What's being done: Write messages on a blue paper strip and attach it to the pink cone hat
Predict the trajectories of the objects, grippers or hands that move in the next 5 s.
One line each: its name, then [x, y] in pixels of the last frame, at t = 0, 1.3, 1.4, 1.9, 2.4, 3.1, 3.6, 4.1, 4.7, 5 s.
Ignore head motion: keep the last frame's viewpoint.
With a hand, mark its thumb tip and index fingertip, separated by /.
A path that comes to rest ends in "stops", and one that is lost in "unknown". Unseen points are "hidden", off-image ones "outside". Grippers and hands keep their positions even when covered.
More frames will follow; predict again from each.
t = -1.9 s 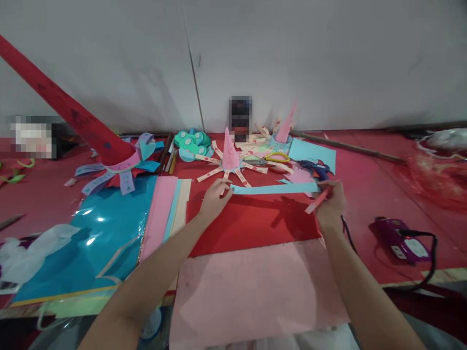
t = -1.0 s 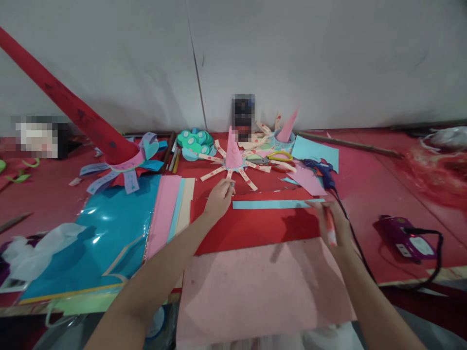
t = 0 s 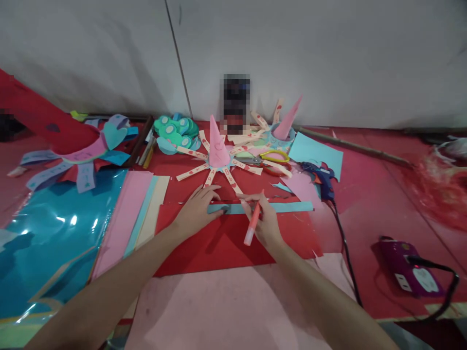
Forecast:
light blue paper strip: [269, 207] [248, 192] [248, 198] [259, 192] [254, 193] [245, 196] [241, 205] [226, 232] [225, 209] [225, 228]
red pen with clear cap: [253, 223] [242, 220] [252, 225] [285, 208] [291, 205] [294, 206] [289, 204] [257, 227] [254, 230] [252, 236]
left hand: [221, 209]/[219, 203] [226, 221]/[223, 229] [225, 218]/[225, 227] [225, 217]/[233, 202] [217, 200]/[214, 201] [180, 168]/[200, 181] [212, 193]/[215, 206] [225, 224]/[227, 224] [219, 205]/[217, 206] [222, 211]/[219, 212]
right hand: [243, 203]/[245, 203] [244, 220]/[231, 200] [245, 210]/[238, 200] [258, 193]/[249, 195] [267, 185]/[260, 186] [268, 183]/[263, 184] [260, 186]/[253, 189] [235, 209]/[230, 212] [229, 223]/[236, 221] [226, 230]/[231, 227]

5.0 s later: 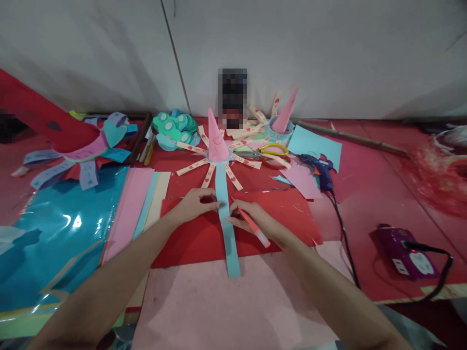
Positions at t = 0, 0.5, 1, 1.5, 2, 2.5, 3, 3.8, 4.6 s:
light blue paper strip: [226, 220] [221, 216] [238, 214] [248, 209] [256, 207] [256, 197] [250, 192] [262, 179] [245, 186]
red pen with clear cap: [252, 226] [253, 230] [274, 216] [260, 206] [276, 201] [274, 196] [276, 201] [270, 206] [261, 201]
left hand: [223, 203]/[220, 205] [220, 199]/[218, 186] [218, 196]/[225, 190] [237, 244]/[243, 224] [246, 254]/[255, 225] [248, 245]/[253, 224] [251, 246]/[257, 221] [255, 234]/[257, 207] [251, 221]/[249, 204]
right hand: [227, 221]/[232, 218] [228, 229]/[232, 226] [261, 213]/[264, 209] [256, 197]/[254, 187] [276, 188]/[274, 182] [272, 184]/[270, 182] [276, 186]/[272, 178] [267, 189]/[263, 183] [251, 188]/[252, 188]

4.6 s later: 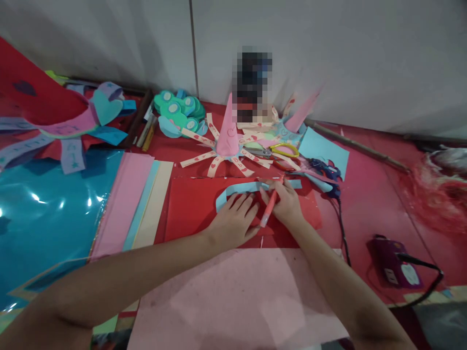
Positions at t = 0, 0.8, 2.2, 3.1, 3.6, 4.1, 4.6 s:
light blue paper strip: [255, 187] [259, 184] [271, 193] [261, 178] [268, 172] [280, 171] [275, 175]
red pen with clear cap: [271, 204] [268, 201] [284, 208] [267, 194] [272, 192] [283, 191] [287, 188]
left hand: [259, 224]/[257, 205] [255, 218]/[255, 202] [257, 226]/[260, 228] [241, 203]/[250, 191] stops
right hand: [262, 190]/[262, 190] [258, 193]/[261, 189] [276, 188]/[281, 190] [268, 186]/[264, 176] [273, 181]/[270, 169] [282, 179]/[288, 164] [286, 177]/[295, 162]

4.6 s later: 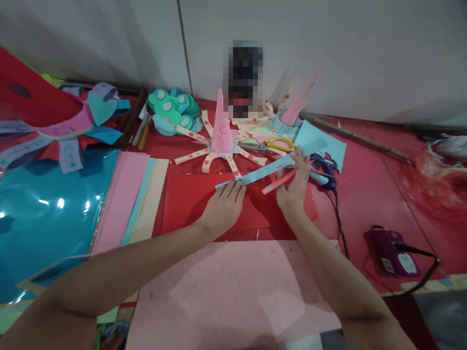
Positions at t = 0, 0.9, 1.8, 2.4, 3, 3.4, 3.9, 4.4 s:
light blue paper strip: [269, 169] [270, 169] [266, 168] [268, 177] [272, 174] [250, 182] [267, 175] [266, 176]
red pen with clear cap: [280, 181] [272, 174] [265, 192] [259, 184] [268, 175] [266, 180] [254, 177] [251, 179]
left hand: [240, 198]/[244, 186] [240, 200]/[244, 189] [237, 207]/[235, 191] [239, 208]/[237, 190] [239, 207]/[237, 191] [238, 208]/[237, 191] [234, 211]/[234, 197] [236, 210]/[233, 197]
right hand: [279, 170]/[287, 155] [254, 158]/[238, 169] [247, 171]/[236, 173] [238, 167]/[227, 173] [242, 162]/[237, 167] [244, 164]/[241, 174] [228, 174]/[235, 180] [227, 176]/[233, 182]

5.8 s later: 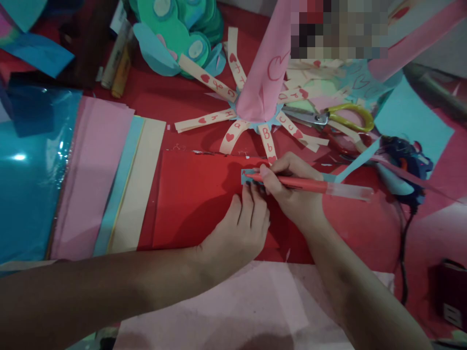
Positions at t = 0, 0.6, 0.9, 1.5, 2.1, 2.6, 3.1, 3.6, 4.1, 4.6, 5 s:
light blue paper strip: [330, 178] [330, 178] [329, 178] [332, 176] [332, 176] [332, 176] [332, 175] [332, 176] [332, 176] [343, 169] [342, 171]
red pen with clear cap: [309, 185] [308, 185] [309, 184] [314, 180] [312, 180] [312, 180] [316, 180] [313, 181] [312, 181] [323, 177] [320, 178]
right hand: [261, 169]/[270, 184] [262, 169]/[269, 183] [261, 170]/[269, 184] [269, 163]/[276, 180] [267, 164]/[274, 180] [268, 163]/[275, 179] [269, 164]/[275, 181] [268, 164]/[273, 180] [266, 165]/[274, 183] [276, 155]/[285, 178] [273, 156]/[280, 177]

